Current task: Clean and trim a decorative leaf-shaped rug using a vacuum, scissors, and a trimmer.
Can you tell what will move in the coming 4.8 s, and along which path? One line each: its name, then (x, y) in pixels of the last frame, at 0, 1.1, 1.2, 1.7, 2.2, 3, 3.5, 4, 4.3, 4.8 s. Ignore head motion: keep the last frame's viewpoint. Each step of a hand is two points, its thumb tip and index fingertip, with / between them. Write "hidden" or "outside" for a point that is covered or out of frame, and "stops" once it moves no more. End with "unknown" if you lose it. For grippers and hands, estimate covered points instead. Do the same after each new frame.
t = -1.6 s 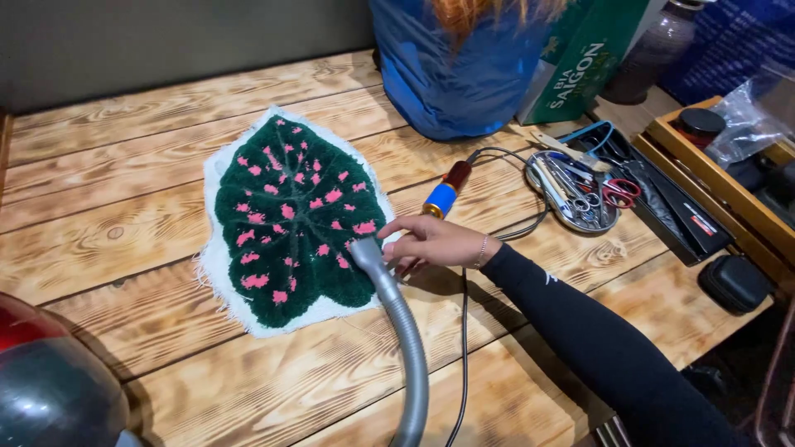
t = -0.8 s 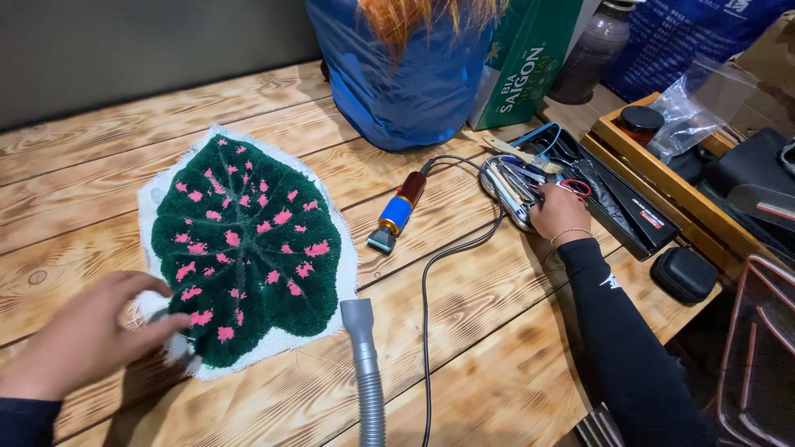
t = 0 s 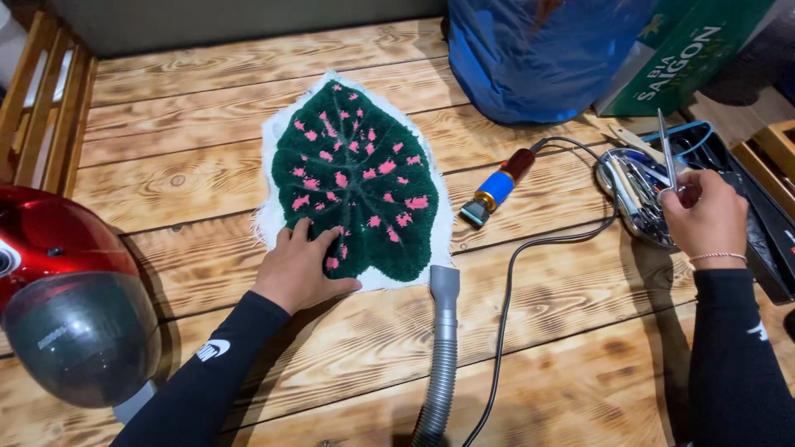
small silver scissors: (670, 161) (415, 278) (420, 295) (407, 287) (405, 288) (396, 284) (401, 286) (400, 282) (397, 281) (391, 285)
left hand: (357, 292)/(338, 229) (354, 276)/(337, 229) (354, 272)/(337, 226) (356, 257)/(354, 213) (354, 262)/(354, 224) stops
right hand: (666, 194)/(676, 192) (429, 299)/(425, 305) (432, 311)/(429, 319) (417, 302)/(425, 313) (414, 304)/(423, 315) (406, 302)/(411, 312) (411, 302)/(422, 313) (411, 296)/(422, 312) (406, 296)/(416, 311) (398, 307)/(407, 317)

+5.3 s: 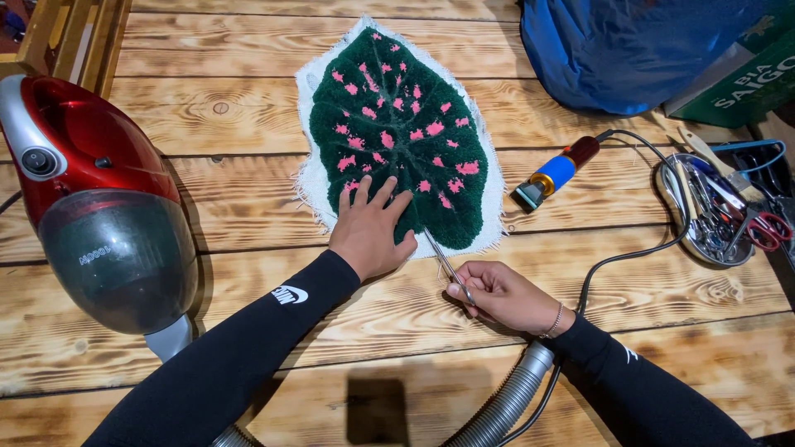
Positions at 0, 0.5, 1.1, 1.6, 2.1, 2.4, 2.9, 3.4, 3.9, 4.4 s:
small silver scissors: (447, 266) (439, 255) (434, 252) (436, 255) (437, 254) (437, 252) (431, 247) (430, 244) (428, 239) (424, 236)
right hand: (453, 287)/(457, 300) (445, 274)/(447, 293) (436, 270)/(439, 288) (440, 272)/(444, 289) (443, 274)/(444, 291) (445, 268)/(440, 288) (434, 266)/(434, 282) (433, 262)/(432, 280) (430, 256)/(429, 274) (423, 250)/(421, 269)

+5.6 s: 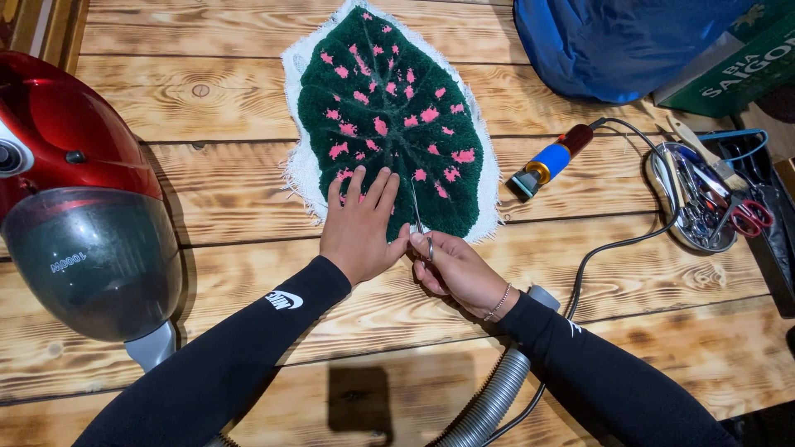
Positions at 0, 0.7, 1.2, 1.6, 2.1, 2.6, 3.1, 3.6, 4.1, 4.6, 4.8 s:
green leaf-shaped rug with pink spots: (391, 127) (391, 127) (391, 127) (391, 127) (391, 127) (391, 127) (391, 127) (392, 131) (388, 135) (376, 136) (372, 136)
small silver scissors: (419, 223) (420, 223) (428, 229) (433, 218) (438, 264) (454, 266) (443, 266) (422, 269) (452, 254) stops
left hand: (406, 228)/(392, 174) (406, 227)/(392, 175) (404, 227)/(392, 176) (405, 229)/(394, 178) (406, 228)/(401, 180) (415, 228)/(408, 190) (403, 192)/(396, 195) (395, 205)/(403, 167) (416, 201)/(403, 166) stops
right hand: (417, 234)/(413, 256) (420, 232)/(415, 254) (433, 233)/(427, 262) (438, 221)/(432, 251) (446, 274)/(441, 299) (467, 275)/(455, 303) (453, 279)/(443, 304) (425, 283)/(420, 309) (454, 267)/(449, 291) (456, 270)/(457, 291) (452, 272)/(451, 286)

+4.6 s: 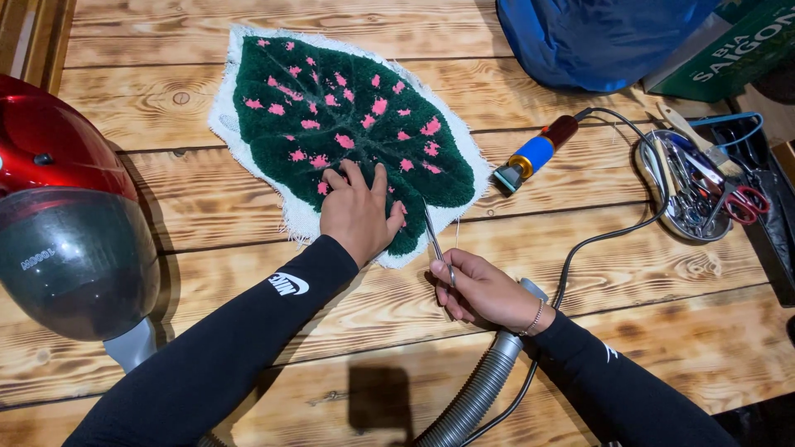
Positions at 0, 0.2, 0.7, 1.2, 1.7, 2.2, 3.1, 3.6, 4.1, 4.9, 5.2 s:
small silver scissors: (435, 243) (435, 246) (436, 247) (437, 248) (439, 248) (440, 247) (442, 244) (456, 239) (475, 228) (553, 245) (722, 183)
left hand: (399, 205)/(377, 164) (398, 204)/(378, 162) (392, 206)/(379, 162) (393, 207)/(392, 164) (393, 208)/(391, 165) (393, 208)/(391, 165) (392, 208)/(390, 165) (393, 207)/(391, 164) (452, 197)/(454, 213) (405, 143)/(421, 173) (418, 170)/(408, 195)
right hand: (436, 265)/(438, 286) (432, 267)/(432, 282) (440, 262)/(440, 283) (438, 265)/(441, 282) (438, 266)/(441, 281) (441, 265)/(444, 283) (446, 259)/(449, 277) (466, 251)/(465, 275) (509, 246)/(477, 269) (558, 275)/(547, 280) (678, 216)/(691, 216)

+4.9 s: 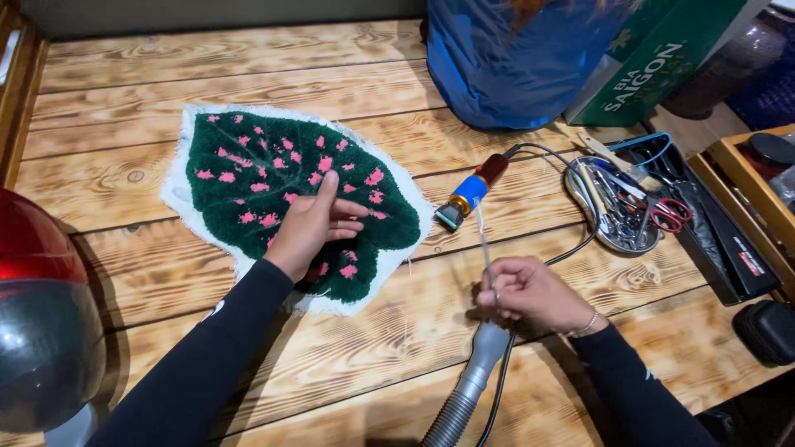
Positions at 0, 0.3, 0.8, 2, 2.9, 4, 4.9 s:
green leaf-shaped rug with pink spots: (298, 202) (298, 202) (298, 202) (298, 202) (298, 202) (301, 192) (265, 167)
small silver scissors: (488, 263) (640, 190) hidden hidden hidden hidden hidden
large black tailor shears: hidden hidden hidden (578, 187) (396, 188) (402, 233) (449, 261)
dark plastic shears sheath: hidden hidden hidden (605, 205) (634, 205) stops
left hand: (343, 184)/(364, 209) (360, 206)/(356, 230) (394, 193)/(398, 221) (502, 219)/(483, 163) (395, 228)/(387, 213) (351, 281)/(333, 216) (365, 240)/(330, 195)
right hand: (494, 290)/(488, 296) (609, 223)/(621, 222) (712, 199)/(729, 193) (623, 207)/(651, 177) (559, 189)/(591, 146) (434, 251)/(402, 262) (481, 277)/(457, 293)

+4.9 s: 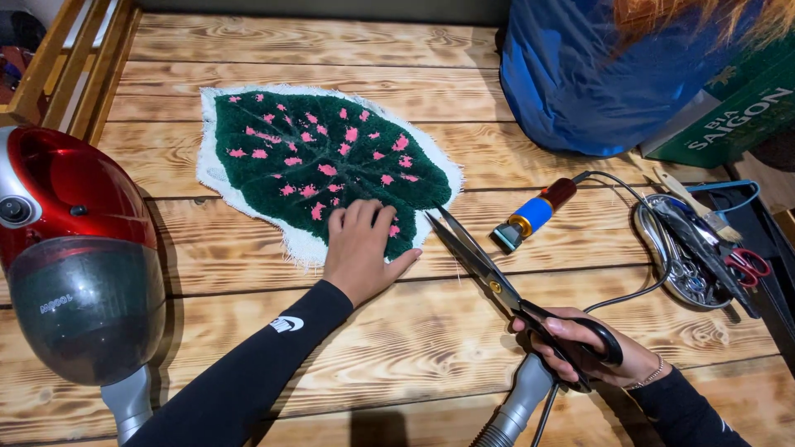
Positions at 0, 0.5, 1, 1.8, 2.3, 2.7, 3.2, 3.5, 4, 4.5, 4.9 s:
gray vacuum hose with nozzle: (518, 405) (564, 429) (556, 414) stops
large black tailor shears: (512, 298) (513, 280) (507, 293) (489, 291) (488, 290) (491, 290) (491, 285) (492, 282) stops
left hand: (422, 260)/(393, 209) outside/(520, 438) (432, 247)/(414, 222) (416, 233)/(383, 185) stops
right hand: (548, 322)/(515, 333) (552, 304)/(515, 314) (542, 314)/(512, 327) (510, 321)/(493, 329) (499, 321)/(499, 331) (505, 319)/(497, 330) (505, 309)/(494, 319) (506, 313)/(498, 317) (501, 312)/(502, 316) (493, 308)/(504, 316) (501, 306)/(500, 315)

